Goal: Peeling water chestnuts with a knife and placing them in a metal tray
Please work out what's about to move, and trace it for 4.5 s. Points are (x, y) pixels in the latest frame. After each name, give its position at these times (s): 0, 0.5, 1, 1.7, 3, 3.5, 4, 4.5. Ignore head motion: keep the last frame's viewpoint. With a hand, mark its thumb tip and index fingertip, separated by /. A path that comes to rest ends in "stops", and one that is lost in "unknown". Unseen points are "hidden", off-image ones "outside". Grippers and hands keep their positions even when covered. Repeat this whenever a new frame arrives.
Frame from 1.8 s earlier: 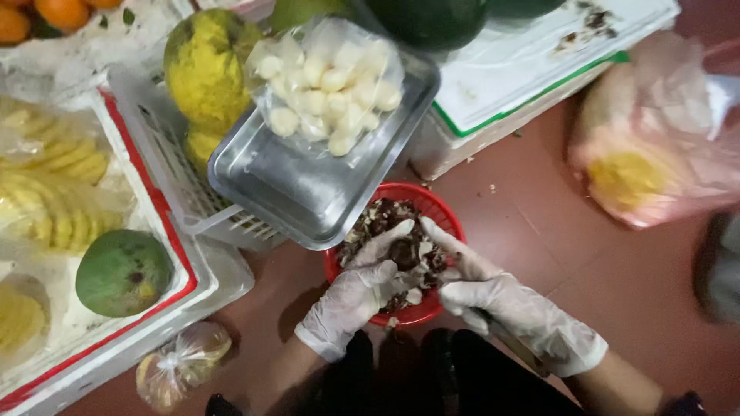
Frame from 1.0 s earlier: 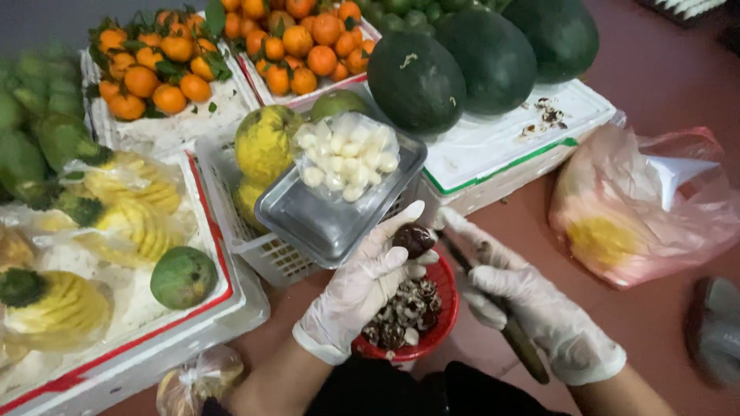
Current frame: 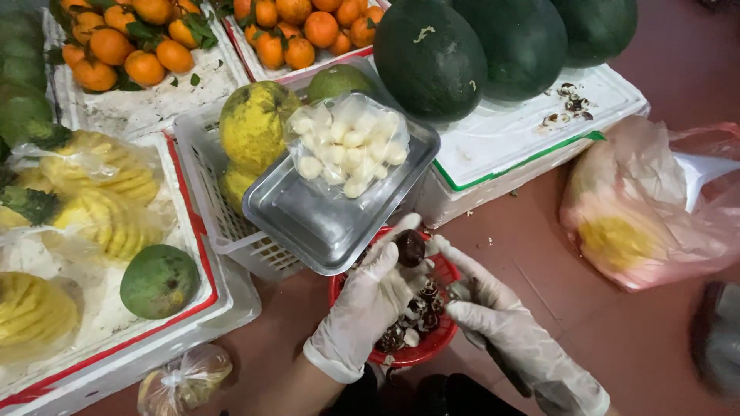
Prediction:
water chestnut: (409, 247) (416, 251) (417, 250) (420, 250) (429, 227) (434, 229) (437, 235) (434, 245)
knife with dark blade and wooden handle: (481, 324) (481, 319) (483, 309) (479, 310) (484, 300) (485, 296) (491, 297) (490, 304)
left hand: (397, 246)/(415, 218) (400, 242)/(424, 231) (404, 245)/(419, 232) (415, 250)/(425, 227) (420, 230)/(434, 197) (432, 236)/(436, 199) (430, 237)/(445, 208) (428, 226)/(441, 220)
right hand: (445, 307)/(435, 243) (436, 309)/(428, 249) (438, 302)/(432, 256) (443, 291)/(429, 249) (448, 289)/(444, 224) (452, 285)/(448, 222) (461, 289)/(454, 239) (454, 286)/(454, 245)

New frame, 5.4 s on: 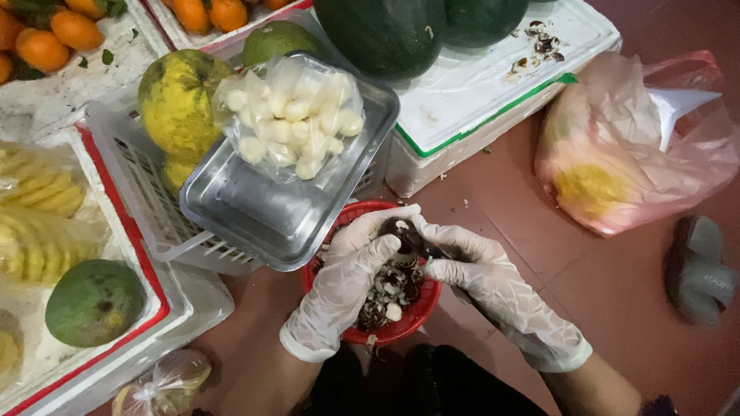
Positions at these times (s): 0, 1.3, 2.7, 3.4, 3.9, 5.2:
knife with dark blade and wooden handle: (462, 289) (461, 278) (480, 296) (464, 279) (478, 296) (478, 285)
left hand: (400, 237)/(414, 208) (384, 229)/(406, 206) (375, 223)/(405, 199) (388, 225)/(416, 212) (381, 220)/(407, 200) (376, 217)/(398, 193)
right hand: (429, 272)/(424, 236) (422, 283)/(412, 228) (447, 265)/(436, 200) (425, 279)/(419, 226) (445, 262)/(425, 224) (453, 247)/(441, 203)

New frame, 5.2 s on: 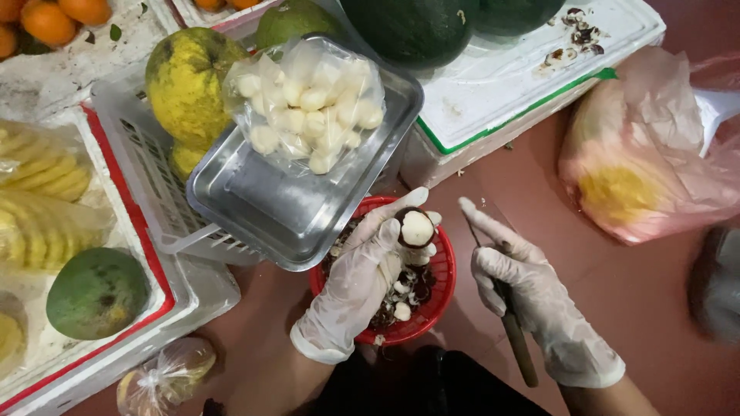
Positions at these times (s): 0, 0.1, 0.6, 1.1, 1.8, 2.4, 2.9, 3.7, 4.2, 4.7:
water chestnut: (415, 228) (414, 225) (416, 226) (417, 235) (421, 251) (424, 245) (420, 253) (420, 245) stops
knife with dark blade and wooden handle: (502, 298) (499, 300) (478, 291) (475, 290) (481, 298) (484, 294) (482, 300) (481, 294) (481, 297) (480, 289)
left hand: (396, 220)/(419, 194) (392, 221)/(418, 193) (411, 229)/(419, 193) (412, 232)/(428, 205) (411, 236)/(444, 223) (418, 254)/(438, 220) (423, 249)/(449, 240) (415, 233)/(441, 215) (409, 235)/(442, 216) (416, 234)/(434, 218)
right hand: (478, 256)/(465, 205) (470, 259)/(453, 219) (441, 292)/(440, 225) (448, 291)/(438, 214) (456, 296)/(446, 240) (458, 290)/(452, 238) (460, 297)/(450, 251) (455, 288)/(446, 239) (455, 286)/(453, 241) (443, 293)/(439, 232)

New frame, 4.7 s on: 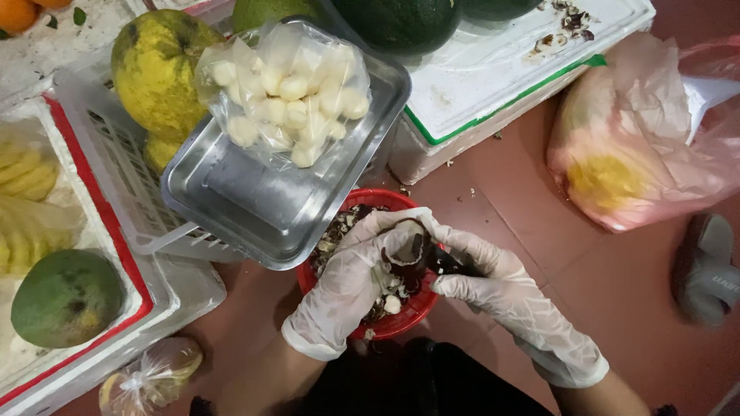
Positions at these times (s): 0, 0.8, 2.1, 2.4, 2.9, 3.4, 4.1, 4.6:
water chestnut: (405, 243) (418, 270) (409, 269) (403, 246) (404, 250) (407, 256) (407, 248) (409, 258)
knife with dark blade and wooden handle: (472, 284) (486, 319) (482, 320) (471, 302) (470, 304) (471, 305) (469, 300) (469, 308)
left hand: (406, 230)/(424, 212) (416, 252)/(437, 244) (409, 271)/(424, 244) (418, 241)/(418, 217) (419, 246)/(420, 220) (407, 255)/(429, 225) (409, 270)/(425, 219) (411, 293)/(418, 238)
right hand: (434, 289)/(429, 226) (456, 311)/(446, 253) (445, 314)/(435, 251) (438, 306)/(431, 240) (440, 300)/(431, 245) (444, 295)/(439, 251) (442, 301)/(438, 247) (429, 297)/(424, 246)

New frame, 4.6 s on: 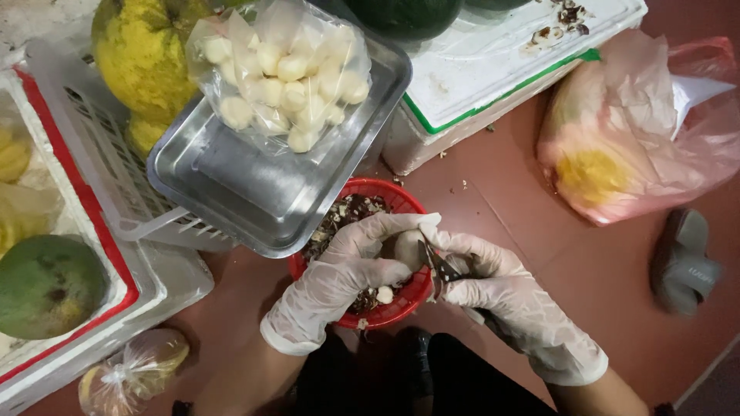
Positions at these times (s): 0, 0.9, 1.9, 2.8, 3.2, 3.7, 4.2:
water chestnut: (408, 248) (408, 246) (383, 222) (398, 235) (402, 241) (397, 233) (398, 239)
knife with dark blade and wooden handle: (469, 298) (474, 294) (469, 280) (461, 288) stops
left hand: (410, 284)/(417, 229) (414, 264)/(426, 225) (397, 235)/(392, 188) (411, 258)/(416, 209) (417, 267)/(412, 214) (425, 258)/(416, 205) (408, 260)/(416, 206)
right hand: (430, 288)/(423, 237) (443, 283)/(440, 242) (430, 262)/(431, 206) (427, 278)/(411, 213) (425, 279)/(423, 227) (410, 276)/(412, 225) (428, 275)/(420, 231)

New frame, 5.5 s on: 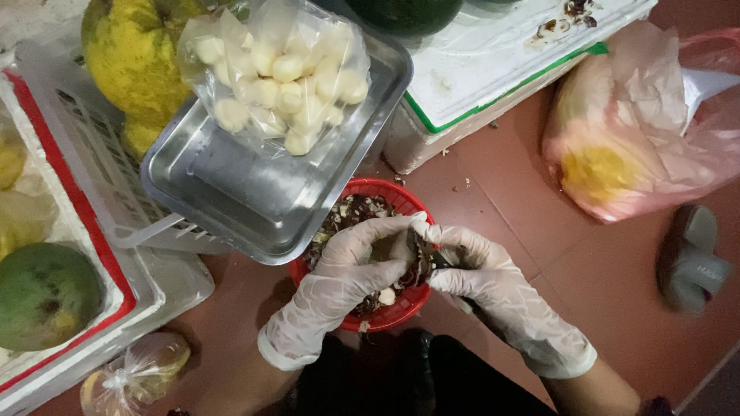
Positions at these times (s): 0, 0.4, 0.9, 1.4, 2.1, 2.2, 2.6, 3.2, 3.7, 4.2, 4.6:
water chestnut: (398, 246) (401, 243) (395, 237) (398, 238) (393, 237) (394, 237) (399, 240) (422, 245) (411, 249) stops
knife with dark blade and wooden handle: (462, 294) (464, 292) (460, 294) (462, 295) (457, 287) (456, 287) (466, 306) (480, 315) (486, 314) (473, 304) (476, 315)
left hand: (413, 269)/(412, 217) (406, 259)/(415, 217) (407, 256)/(411, 210) (412, 255)/(408, 209) (408, 248)/(411, 208) (418, 242)/(407, 206) (415, 255)/(407, 210) (434, 264)/(429, 218) (423, 277)/(426, 215) (426, 277)/(429, 218) (435, 279)/(428, 221)
right hand: (446, 311)/(443, 258) (439, 276)/(425, 231) (425, 288)/(415, 224) (433, 277)/(417, 222) (422, 288)/(413, 225) (422, 284)/(416, 223) (438, 264)/(426, 224) (457, 273)/(444, 229) (453, 307)/(441, 218) (433, 308)/(424, 236) (445, 295)/(428, 238)

